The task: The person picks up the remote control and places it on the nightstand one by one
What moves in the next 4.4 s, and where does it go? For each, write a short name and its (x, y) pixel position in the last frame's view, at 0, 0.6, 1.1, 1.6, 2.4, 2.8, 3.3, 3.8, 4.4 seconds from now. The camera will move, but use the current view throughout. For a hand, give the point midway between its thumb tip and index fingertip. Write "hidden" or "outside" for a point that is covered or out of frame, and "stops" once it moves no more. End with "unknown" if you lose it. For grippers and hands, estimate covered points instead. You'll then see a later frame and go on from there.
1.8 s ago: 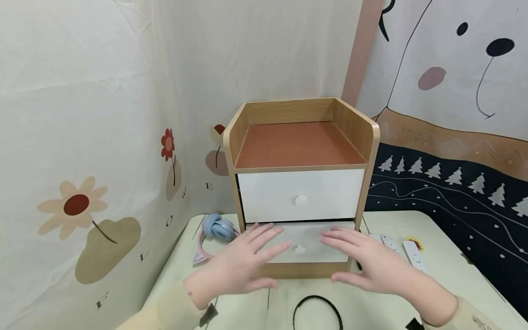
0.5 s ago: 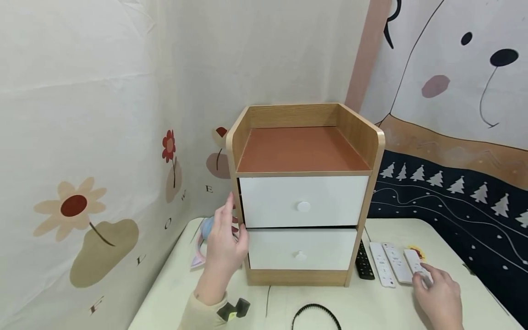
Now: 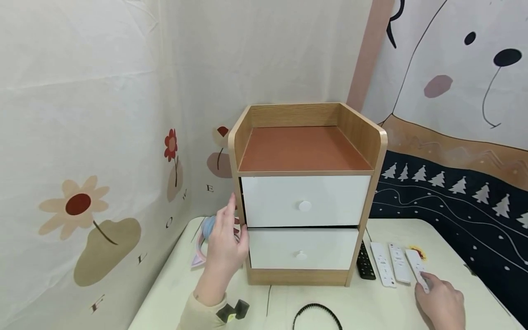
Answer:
white remote control: (417, 269) (418, 268) (417, 258) (401, 238) (393, 203) (400, 176) (375, 168) (336, 170) (315, 160)
right hand: (418, 283) (418, 281) (414, 270) (399, 252) (394, 217) (406, 198) (382, 192) (340, 189) (318, 174)

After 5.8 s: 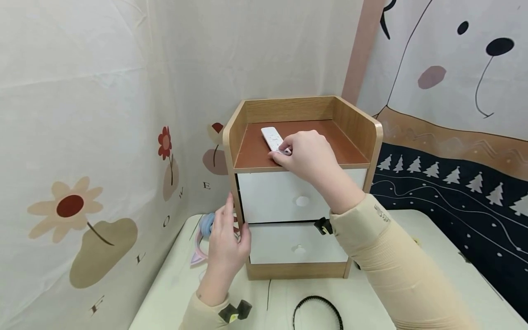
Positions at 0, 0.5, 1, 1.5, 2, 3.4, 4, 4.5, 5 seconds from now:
white remote control: (276, 141) (263, 138) (258, 138) stops
right hand: (268, 154) (255, 152) (250, 149) (251, 148) (253, 145) (355, 183) (387, 212) (398, 236) (398, 252)

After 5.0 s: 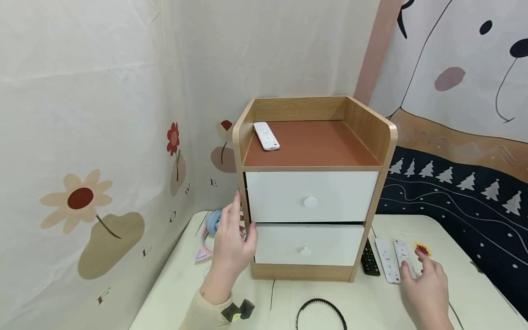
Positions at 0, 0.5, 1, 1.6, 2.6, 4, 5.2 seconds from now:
white remote control with red button: (404, 258) (404, 259) (403, 258) (403, 257) (396, 247) (407, 180) (362, 137)
right hand: (406, 258) (404, 270) (403, 272) (401, 270) (395, 258) (405, 198) (368, 164)

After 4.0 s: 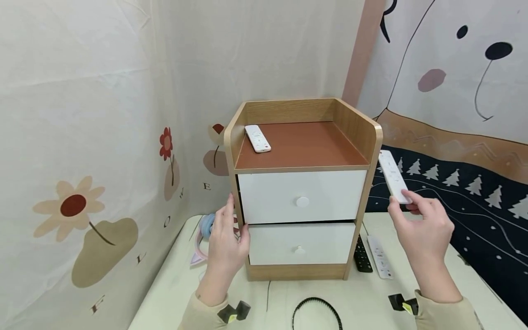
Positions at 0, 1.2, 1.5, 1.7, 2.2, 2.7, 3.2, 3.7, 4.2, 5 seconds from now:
white remote control with red button: (394, 178) (349, 137) (324, 147) (316, 147) (300, 147) (285, 144) (277, 139) stops
right hand: (393, 195) (356, 163) (329, 170) (321, 169) (300, 160) (283, 156) (273, 151) (271, 151) (273, 149) (286, 143)

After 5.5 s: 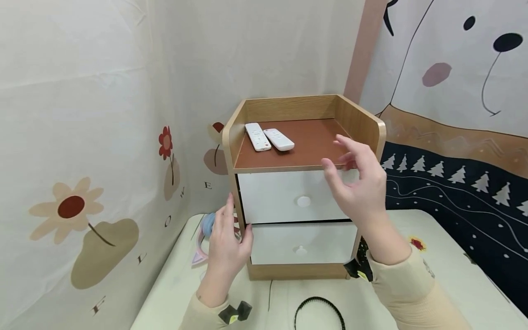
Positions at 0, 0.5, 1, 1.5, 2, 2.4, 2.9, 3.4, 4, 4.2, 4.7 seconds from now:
right hand: (324, 149) (363, 170) (391, 199) (392, 234) (390, 245) (384, 250) (382, 257) (380, 263) stops

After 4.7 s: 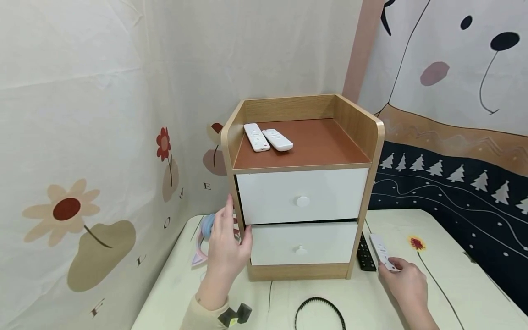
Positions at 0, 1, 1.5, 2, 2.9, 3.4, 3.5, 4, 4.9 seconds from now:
white remote control: (383, 252) (381, 243) (385, 224) (390, 199) (402, 153) (405, 125) (402, 120) (359, 124) (326, 143)
right hand: (381, 263) (378, 253) (380, 234) (386, 211) (401, 169) (406, 145) (403, 142) (363, 147) (328, 162)

